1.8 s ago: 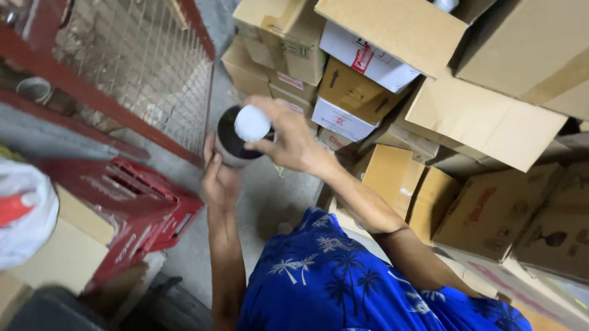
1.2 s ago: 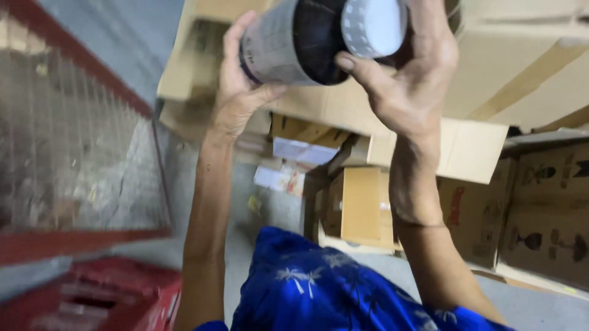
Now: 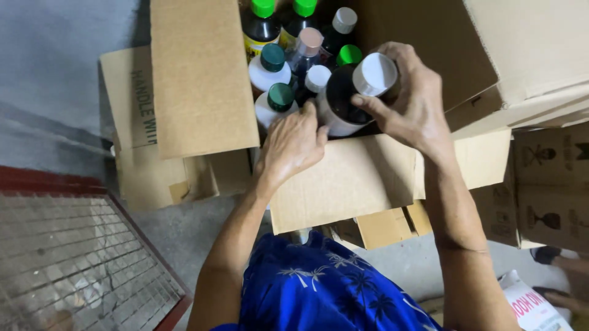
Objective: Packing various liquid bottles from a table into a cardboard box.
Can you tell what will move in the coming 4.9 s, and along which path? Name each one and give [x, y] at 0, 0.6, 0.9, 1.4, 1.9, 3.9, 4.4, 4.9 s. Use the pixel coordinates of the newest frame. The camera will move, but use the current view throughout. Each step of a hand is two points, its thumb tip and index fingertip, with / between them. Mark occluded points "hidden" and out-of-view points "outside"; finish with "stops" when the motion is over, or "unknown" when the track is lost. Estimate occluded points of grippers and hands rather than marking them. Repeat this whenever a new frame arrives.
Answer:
dark bottle with white cap: [352, 97] [339, 112] [328, 122] [325, 122] stops
white cardboard box with brown interior: [308, 101] [308, 101] [308, 101] [308, 101] [308, 101] [299, 89] [304, 82] [309, 75]
left hand: [328, 130]/[311, 116] [340, 129]/[322, 103] [337, 130]/[322, 114] [326, 126]/[330, 113] [208, 155]/[202, 131] [239, 108]/[221, 105] [239, 103]/[218, 94] [311, 124]/[339, 92]
right hand: [353, 99]/[382, 52] [341, 127]/[340, 87] [340, 132]/[325, 105] [330, 134]/[326, 107] [334, 107]/[337, 101] unknown

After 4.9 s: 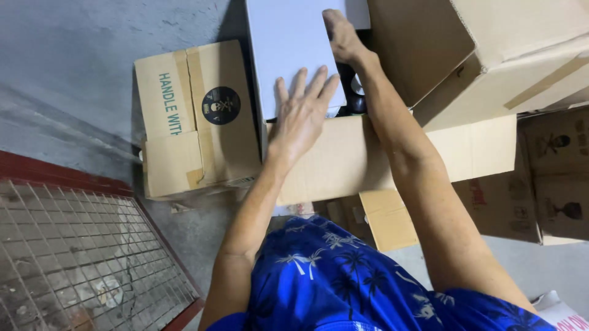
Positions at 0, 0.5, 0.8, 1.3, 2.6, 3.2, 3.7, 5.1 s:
white cardboard box with brown interior: [318, 78] [331, 75] [324, 82] [318, 85] [330, 88] [328, 86] [327, 84] [318, 108]
brown cardboard box with green HANDLE WITH print: [195, 118] [195, 118] [195, 118] [195, 118] [195, 118] [195, 118] [195, 118] [188, 134]
left hand: [311, 105]/[334, 74] [304, 109]/[327, 78] [307, 113]/[324, 75] [322, 112]/[328, 106] [292, 112]/[270, 100] [278, 97]/[253, 67] [261, 126]/[253, 105] [229, 158]/[223, 136]
right hand: [314, 37]/[319, 13] [388, 69]/[395, 47] [422, 116]/[443, 94] [420, 96]/[443, 59] [439, 113]/[452, 78] [327, 129]/[338, 91] [348, 103]/[345, 92] [271, 136]/[273, 126]

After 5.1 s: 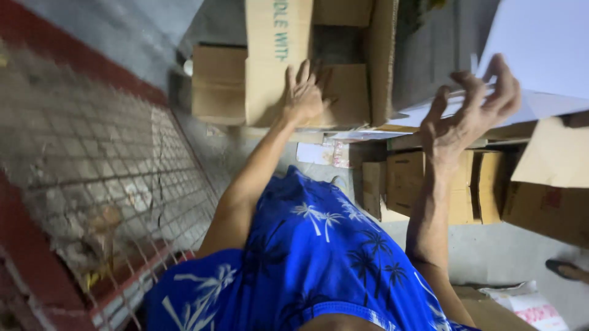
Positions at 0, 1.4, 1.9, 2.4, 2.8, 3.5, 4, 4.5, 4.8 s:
taped brown 12 x 1L cardboard box: outside outside outside outside outside outside outside outside [377, 306]
left hand: [333, 98]/[332, 69] [407, 213]/[412, 211] [522, 218]/[533, 207] [540, 124]/[527, 112] [540, 117]/[526, 115] [576, 144]/[545, 120] outside [490, 198]/[494, 165] [331, 272]/[327, 232]
right hand: [443, 91]/[451, 80] [536, 180]/[556, 170] outside outside outside outside outside outside [586, 329]/outside

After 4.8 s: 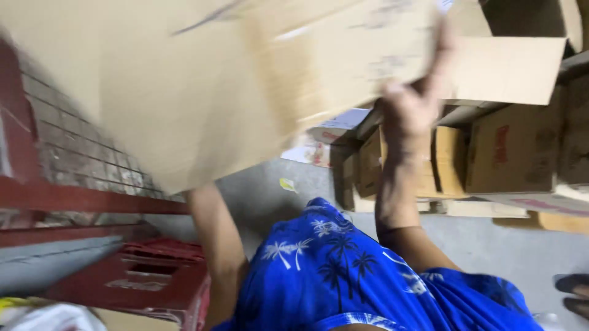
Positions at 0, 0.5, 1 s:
taped brown 12 x 1L cardboard box: [230, 78] [203, 52] outside
left hand: [222, 101]/[223, 71] [143, 123]/[156, 105] [191, 60]/[199, 55]
right hand: [393, 89]/[447, 25] [280, 64]/[306, 18] [275, 15]/outside

